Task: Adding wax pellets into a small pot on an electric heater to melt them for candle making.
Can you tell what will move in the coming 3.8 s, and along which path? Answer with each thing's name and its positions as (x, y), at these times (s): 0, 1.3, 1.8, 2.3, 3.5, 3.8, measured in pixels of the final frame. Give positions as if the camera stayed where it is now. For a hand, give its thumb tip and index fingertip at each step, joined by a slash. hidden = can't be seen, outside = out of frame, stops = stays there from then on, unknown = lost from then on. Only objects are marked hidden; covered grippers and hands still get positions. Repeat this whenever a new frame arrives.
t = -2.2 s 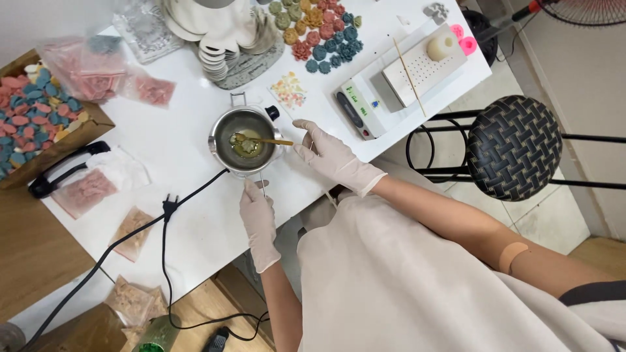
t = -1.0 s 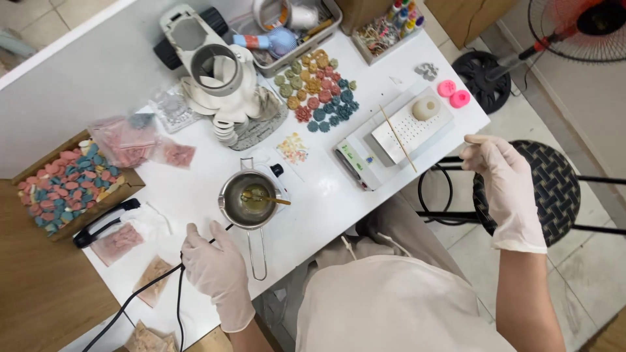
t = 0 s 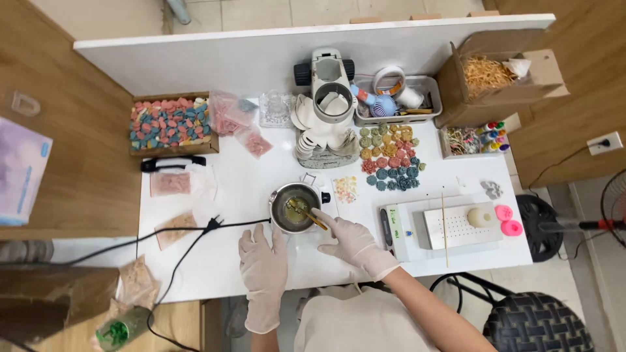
small steel melting pot with wire handle: (295, 208) (295, 208) (280, 211) stops
gold metal spoon: (309, 215) (304, 219) (284, 201) (278, 200) (286, 207) (289, 209)
left hand: (278, 232)/(257, 226) (306, 267)/(285, 269) (281, 246)/(248, 232) (273, 247)/(268, 242) (274, 242)/(274, 251) (275, 243)/(272, 254)
right hand: (321, 248)/(316, 207) (317, 237)/(308, 223) (292, 205)/(289, 196) (284, 193)/(284, 192) (286, 202)/(288, 201) (290, 202)/(291, 201)

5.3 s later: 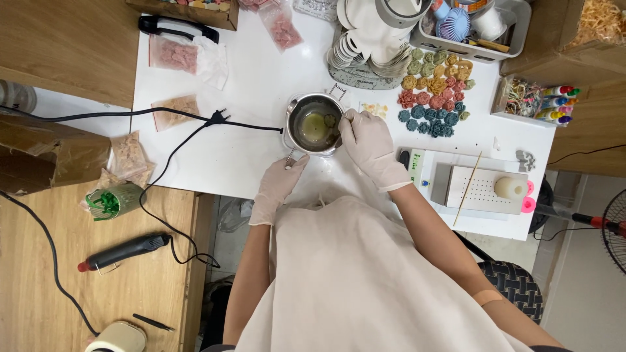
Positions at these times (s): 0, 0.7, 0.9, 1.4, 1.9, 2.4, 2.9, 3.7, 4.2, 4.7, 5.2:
gold metal spoon: (335, 127) (334, 122) (330, 129) (331, 135) (329, 122) (327, 128) (329, 126) (322, 119) (328, 117) (338, 110) (342, 122)
left hand: (308, 157)/(298, 172) (308, 158)/(298, 169) (308, 157)/(297, 168) (308, 158)/(298, 168) (316, 160)/(314, 179) (319, 159)/(319, 177) (321, 160)/(319, 176) (317, 159)/(312, 176) (307, 158)/(307, 171) (313, 153)/(308, 169) (308, 163)/(290, 138)
right hand: (343, 122)/(345, 125) (343, 123)/(343, 123) (342, 126)/(341, 127) (340, 127)/(341, 130) (342, 126)/(342, 129) (340, 128)/(342, 129) (340, 128)/(344, 130) (329, 122)/(328, 124) (338, 119)/(339, 120) (345, 121)/(342, 119) (348, 119)/(343, 118)

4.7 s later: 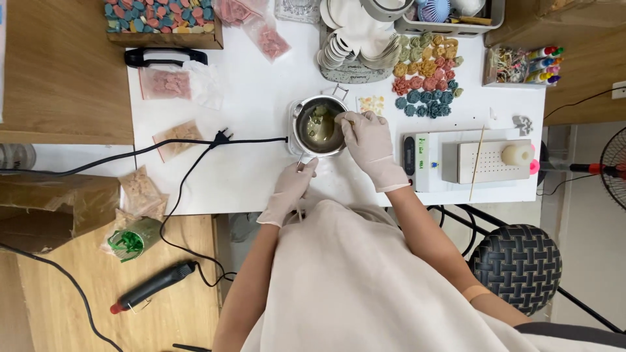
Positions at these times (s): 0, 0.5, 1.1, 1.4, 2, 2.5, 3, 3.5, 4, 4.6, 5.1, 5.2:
gold metal spoon: (332, 115) (337, 126) (339, 117) (343, 125) (339, 121) (334, 120) (332, 117) (337, 133) (327, 128) (326, 129) (327, 125) (331, 118)
left hand: (314, 160)/(311, 175) (311, 170)/(289, 149) (304, 179)/(289, 158) (304, 181)/(288, 159) (300, 181)/(294, 156) stops
right hand: (341, 124)/(337, 123) (343, 122)/(338, 122) (348, 120)/(346, 120) (349, 122)/(346, 122) (349, 123)/(344, 122) (345, 119)/(343, 120) (343, 121)/(340, 121) (354, 135)/(348, 129) (343, 138)/(335, 132) (334, 131)/(333, 129) (338, 125)/(337, 127) (339, 122)/(339, 120)

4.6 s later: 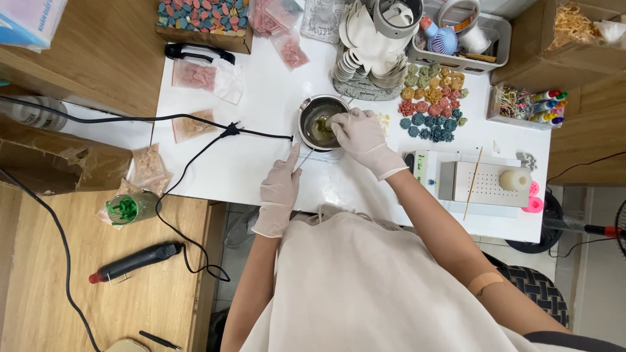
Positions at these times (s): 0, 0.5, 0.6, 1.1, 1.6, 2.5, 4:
gold metal spoon: (328, 124) (330, 123) (334, 117) (332, 124) (331, 125) (346, 115) (340, 120)
left hand: (299, 173)/(296, 145) (300, 173)/(297, 145) (299, 172)/(296, 145) (302, 174)/(298, 146) (301, 173)/(298, 145) (302, 174)/(299, 146) (310, 153)/(322, 172)
right hand: (334, 126)/(334, 126) (339, 123)/(339, 126) (341, 120)/(341, 121) (338, 118)/(338, 118) (337, 118)/(340, 120) (351, 113)/(350, 113) (356, 126)/(351, 121)

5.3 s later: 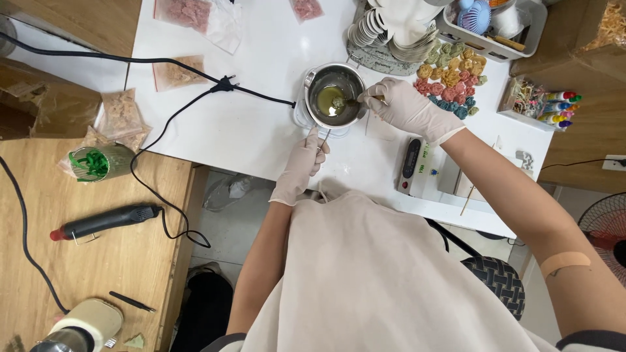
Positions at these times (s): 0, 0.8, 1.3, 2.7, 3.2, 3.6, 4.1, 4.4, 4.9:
gold metal spoon: (356, 103) (358, 89) (358, 87) (358, 92) (350, 114) (340, 119) (346, 107) (352, 111) (354, 94)
right hand: (368, 102)/(367, 102) (365, 92)/(361, 89) (368, 87)/(368, 87) (366, 97)/(367, 91) (356, 118)/(358, 119) (346, 125)/(342, 125) (354, 112)/(348, 108) (357, 116)/(358, 114) (365, 85)/(362, 98)

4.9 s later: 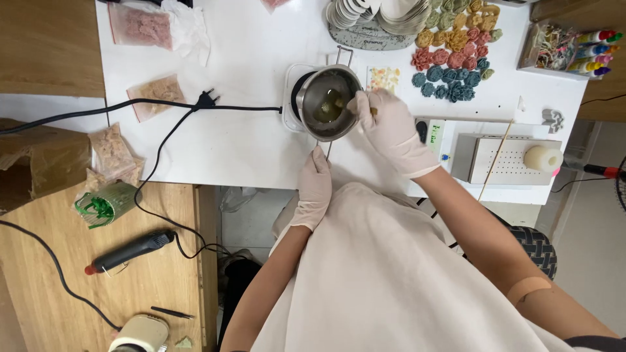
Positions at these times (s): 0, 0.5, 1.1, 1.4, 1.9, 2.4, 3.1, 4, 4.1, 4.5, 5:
gold metal spoon: (349, 106) (344, 134) (339, 133) (337, 123) (352, 113) (344, 121) (347, 118) (348, 115) (346, 116) (349, 126) (338, 131)
left hand: (319, 150)/(326, 159) (319, 151)/(326, 159) (320, 150)/(328, 161) (315, 149)/(327, 160) (317, 148)/(325, 158) (316, 147)/(324, 153) (315, 146)/(324, 160) (308, 143)/(323, 164) stops
right hand: (359, 96)/(359, 107) (353, 124)/(349, 136) (347, 122)/(341, 138) (343, 121)/(335, 123) (368, 118)/(359, 115) (368, 125)/(357, 119) (369, 130)/(359, 121) (366, 118)/(356, 113) (364, 120)/(354, 115) (364, 124)/(356, 123) (344, 134)/(342, 132)

